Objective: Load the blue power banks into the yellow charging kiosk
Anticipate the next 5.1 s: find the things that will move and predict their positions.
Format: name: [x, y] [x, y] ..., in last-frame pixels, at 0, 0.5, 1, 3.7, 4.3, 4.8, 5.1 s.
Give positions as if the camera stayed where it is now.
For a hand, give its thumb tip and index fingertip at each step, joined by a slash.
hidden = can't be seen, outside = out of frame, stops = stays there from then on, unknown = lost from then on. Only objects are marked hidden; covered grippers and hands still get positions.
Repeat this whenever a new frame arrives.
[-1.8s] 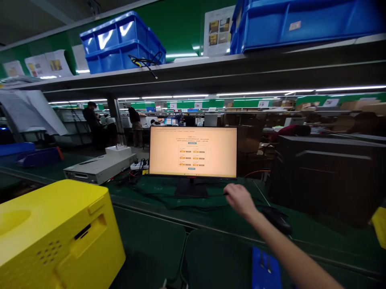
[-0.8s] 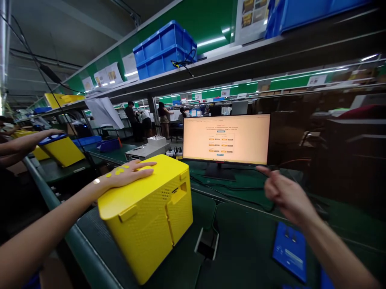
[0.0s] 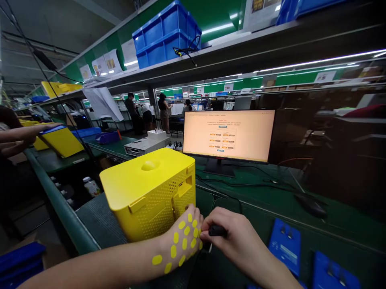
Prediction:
yellow charging kiosk: [152, 197] [152, 197] [150, 202] [178, 176] stops
blue power bank: hidden hidden hidden outside [208, 280] [169, 253] [175, 239]
blue power bank: hidden hidden hidden hidden hidden [177, 231] [181, 212]
black pen-like tool: [216, 231] [217, 199] [189, 184] hidden hidden hidden hidden
left hand: [196, 239]/[195, 232] [175, 267]/[180, 243] [153, 156]/[153, 153] outside [206, 271]/[204, 266] [172, 236]/[171, 228] [178, 226]/[174, 220]
right hand: [204, 234]/[205, 236] [204, 199]/[205, 202] [185, 187]/[184, 186] unknown

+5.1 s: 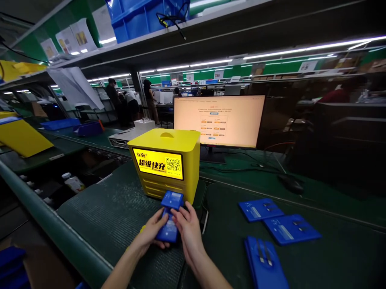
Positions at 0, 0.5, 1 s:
blue power bank: [168, 227] [173, 207] [173, 207]
blue power bank: [250, 263] [248, 259] [148, 226]
left hand: [170, 214]/[166, 210] [239, 286]/[235, 280] [147, 228]/[149, 229]

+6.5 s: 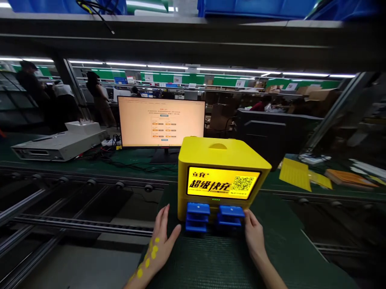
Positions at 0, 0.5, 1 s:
yellow charging kiosk: [220, 183] [210, 182] [214, 182]
left hand: [176, 224]/[169, 207] [186, 211]/[171, 197] [188, 216]/[174, 197]
right hand: [246, 209]/[242, 206] [231, 221]/[241, 195] [231, 224]/[243, 200]

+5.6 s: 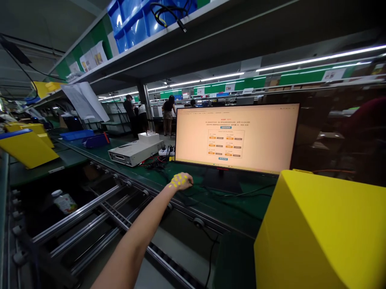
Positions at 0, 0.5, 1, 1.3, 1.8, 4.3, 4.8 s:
black cable: [194, 186] [135, 175] outside outside outside outside outside
left hand: [190, 176]/[188, 178] [129, 162]/[132, 166] outside outside outside/[150, 283] outside outside

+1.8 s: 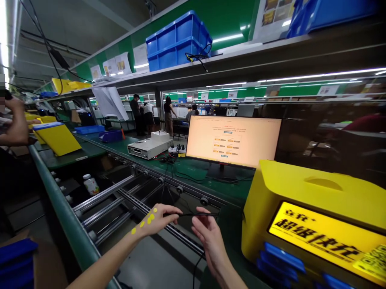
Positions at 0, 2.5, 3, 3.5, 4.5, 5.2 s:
black cable: [190, 214] [210, 250] [203, 245] [245, 258] hidden hidden
left hand: [180, 217]/[183, 215] [201, 249]/[197, 247] [200, 232]/[197, 233] unknown

